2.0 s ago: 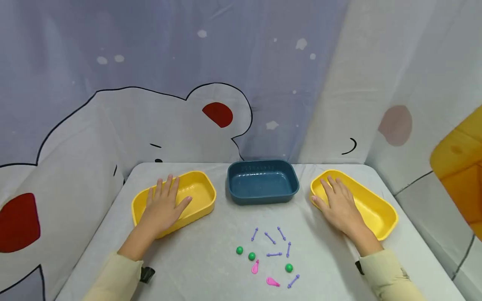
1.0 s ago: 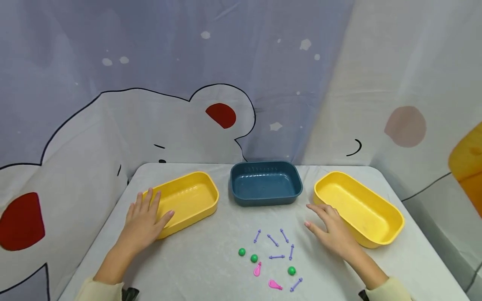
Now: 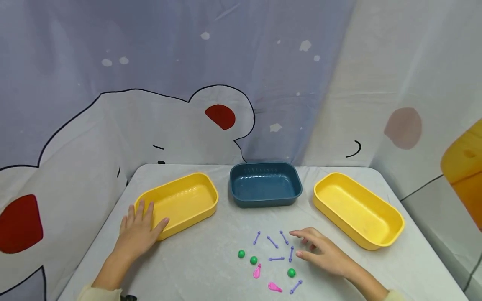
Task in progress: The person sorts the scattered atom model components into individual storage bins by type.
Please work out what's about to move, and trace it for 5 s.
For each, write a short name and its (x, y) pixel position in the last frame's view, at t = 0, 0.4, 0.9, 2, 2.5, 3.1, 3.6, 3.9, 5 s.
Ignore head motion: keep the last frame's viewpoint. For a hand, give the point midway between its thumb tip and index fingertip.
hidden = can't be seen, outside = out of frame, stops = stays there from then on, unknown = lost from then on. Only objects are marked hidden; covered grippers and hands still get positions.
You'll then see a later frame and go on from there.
green atom ball: (291, 273) (291, 273) (291, 273) (292, 273) (292, 265) (279, 251) (269, 240) (259, 232) (218, 211)
right hand: (290, 241) (288, 252) (288, 266) (288, 272) (289, 263) (276, 250) (265, 237) (256, 230) (218, 207)

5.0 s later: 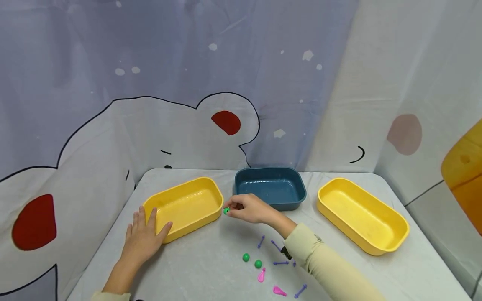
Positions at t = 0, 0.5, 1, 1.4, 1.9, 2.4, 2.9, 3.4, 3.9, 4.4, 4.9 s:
green atom ball: (226, 211) (211, 202) (202, 194) (199, 192) (199, 191) (178, 210) (178, 210) (178, 210) (178, 210) hidden hidden
right hand: (224, 210) (212, 202) (204, 195) (201, 192) (202, 189) (209, 192) (221, 198) (229, 215) (235, 232) (241, 246) (243, 254)

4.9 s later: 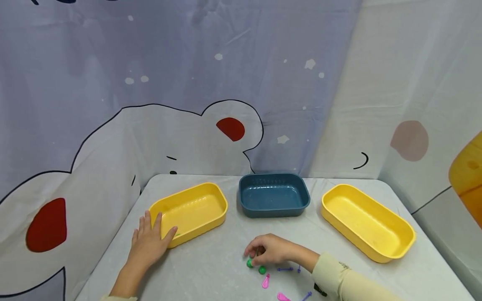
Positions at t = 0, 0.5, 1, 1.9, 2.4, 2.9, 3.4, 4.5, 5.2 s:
green atom ball: (249, 263) (250, 263) (250, 262) (241, 240) (234, 226) (226, 217) (221, 208) (214, 195) (207, 193)
right hand: (247, 258) (247, 260) (247, 261) (239, 239) (231, 226) (224, 217) (219, 207) (211, 195) (207, 189)

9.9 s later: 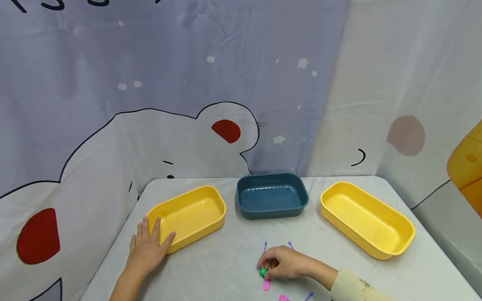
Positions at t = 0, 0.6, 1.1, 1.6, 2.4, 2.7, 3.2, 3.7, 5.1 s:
green atom ball: (263, 272) (263, 272) (262, 268) (259, 259) (249, 237) (247, 231) (236, 227) (228, 220) (208, 200)
right hand: (260, 271) (260, 272) (260, 268) (256, 259) (246, 236) (244, 229) (233, 224) (224, 215) (204, 197)

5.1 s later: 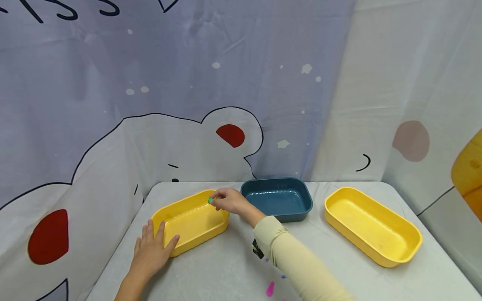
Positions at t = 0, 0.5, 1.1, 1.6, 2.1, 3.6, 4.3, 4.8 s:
green atom ball: (211, 201) (207, 200) (206, 197) (167, 234) stops
right hand: (208, 200) (205, 199) (204, 197) (209, 195) (220, 195) (263, 219) (283, 232) (288, 238)

